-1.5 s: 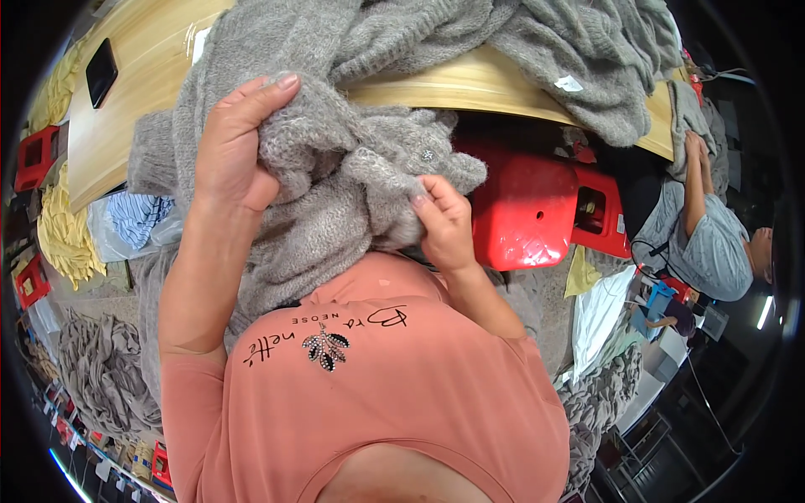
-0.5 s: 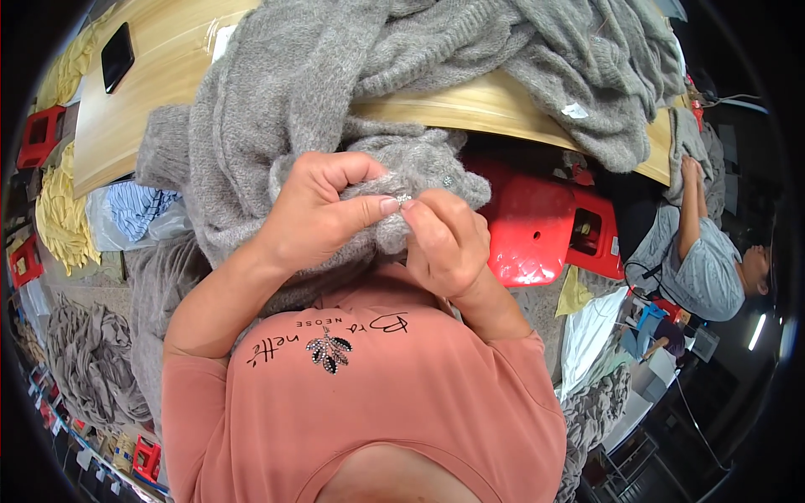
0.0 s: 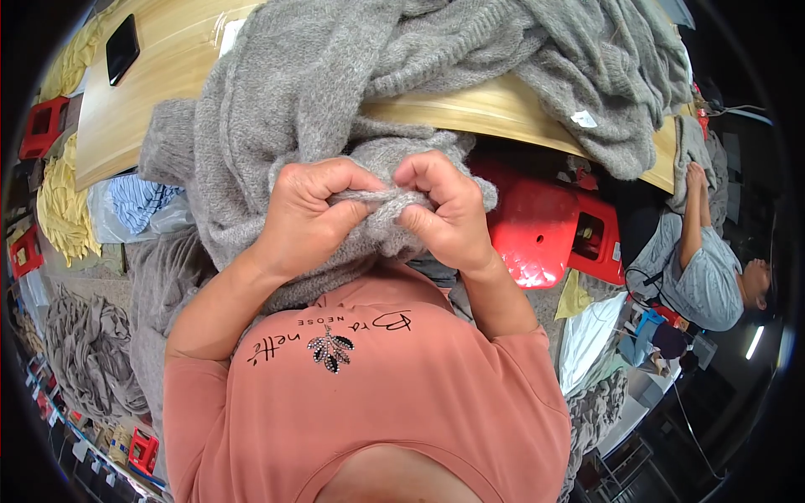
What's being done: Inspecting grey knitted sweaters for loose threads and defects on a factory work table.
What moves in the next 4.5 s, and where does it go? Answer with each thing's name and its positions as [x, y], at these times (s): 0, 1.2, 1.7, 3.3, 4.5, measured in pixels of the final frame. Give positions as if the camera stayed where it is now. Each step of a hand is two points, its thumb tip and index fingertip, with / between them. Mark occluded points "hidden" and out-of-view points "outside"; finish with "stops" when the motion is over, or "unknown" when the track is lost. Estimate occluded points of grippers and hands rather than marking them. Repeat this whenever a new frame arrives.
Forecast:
grey knitted cardigan with sparkly buttons: [302, 153] [303, 160] [310, 159] [317, 175] hidden
left hand: [369, 205]/[379, 193] [353, 219]/[373, 207] [354, 222]/[367, 212] [227, 216]/[233, 202] unknown
right hand: [403, 212]/[396, 190] [408, 223]/[402, 211] [403, 226]/[395, 206] [438, 208]/[440, 185] [348, 161]/[348, 154]

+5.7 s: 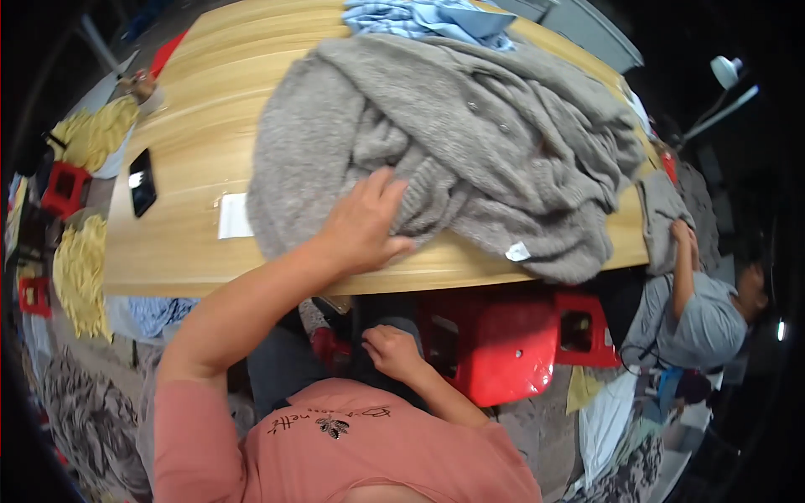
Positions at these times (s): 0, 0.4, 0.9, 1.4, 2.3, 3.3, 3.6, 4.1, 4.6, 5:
grey knitted cardigan with sparkly buttons: [465, 116] [498, 127] [453, 206] [451, 237] [381, 276] [314, 352] [336, 352] [362, 352] [348, 352] [347, 349]
left hand: [403, 246]/[401, 194] [437, 149]/[442, 146] [282, 433]/[254, 416] [279, 402]/[278, 400] [134, 278]/[144, 252] [225, 438]/[224, 438] [336, 412]/[341, 392] [367, 300]/[371, 293] [314, 254]/[323, 251] [327, 275]/[334, 270]
right hand: [368, 344]/[369, 338] [368, 342]/[370, 339] [513, 288]/[497, 262] [363, 438]/[358, 428] [502, 316]/[508, 304] [419, 371]/[413, 361] [435, 352]/[439, 329] [423, 335]/[432, 325] [415, 378]/[414, 374] [402, 378]/[395, 377]

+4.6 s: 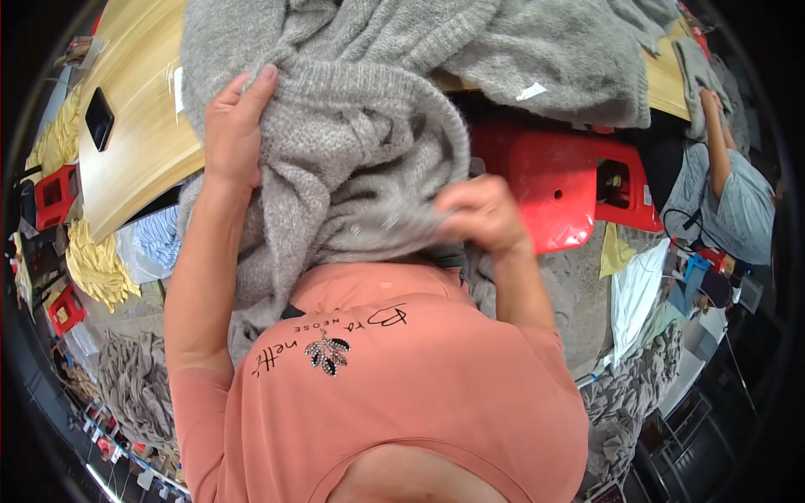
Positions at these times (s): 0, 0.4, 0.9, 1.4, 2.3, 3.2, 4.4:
grey knitted cardigan with sparkly buttons: [333, 176] [335, 178] [324, 188] [309, 202] [307, 201] [300, 190] [312, 199]
left hand: [272, 68]/[287, 67] [296, 93]/[307, 88] [322, 138]/[328, 121] [356, 181]/[363, 170] [355, 181]/[360, 168] [331, 201]/[343, 179] [342, 172]/[341, 173]
right hand: [438, 211]/[436, 206] [422, 216]/[412, 213] [422, 209]/[414, 192] [380, 201]/[369, 196] [392, 181]/[372, 164] [384, 186]/[364, 168] [378, 207]/[375, 202]

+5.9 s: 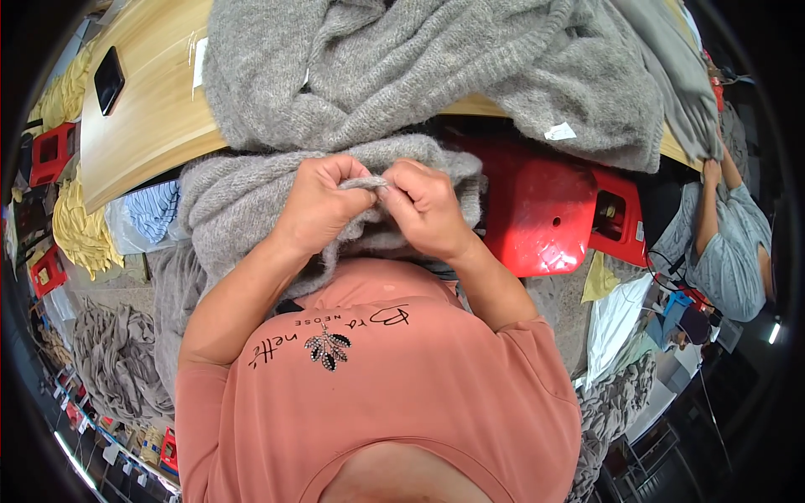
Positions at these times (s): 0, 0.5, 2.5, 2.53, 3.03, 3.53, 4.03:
left hand: [375, 194]/[375, 191] [373, 159]/[375, 160] [377, 203]/[380, 202] [377, 204]/[380, 202] [364, 203]/[372, 196] [364, 185]/[371, 186] [363, 191]/[367, 188]
right hand: [382, 188]/[385, 190] [380, 230]/[382, 215] [399, 215]/[391, 207] [399, 213]/[392, 205] [399, 209]/[385, 188] [397, 199]/[384, 180] [388, 208]/[384, 194]

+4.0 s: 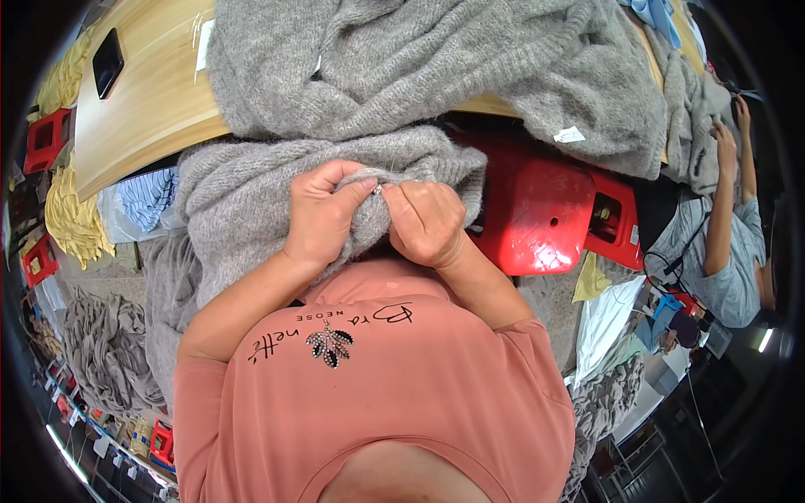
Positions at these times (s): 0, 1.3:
left hand: [371, 184]/[374, 181] [341, 207]/[361, 191]

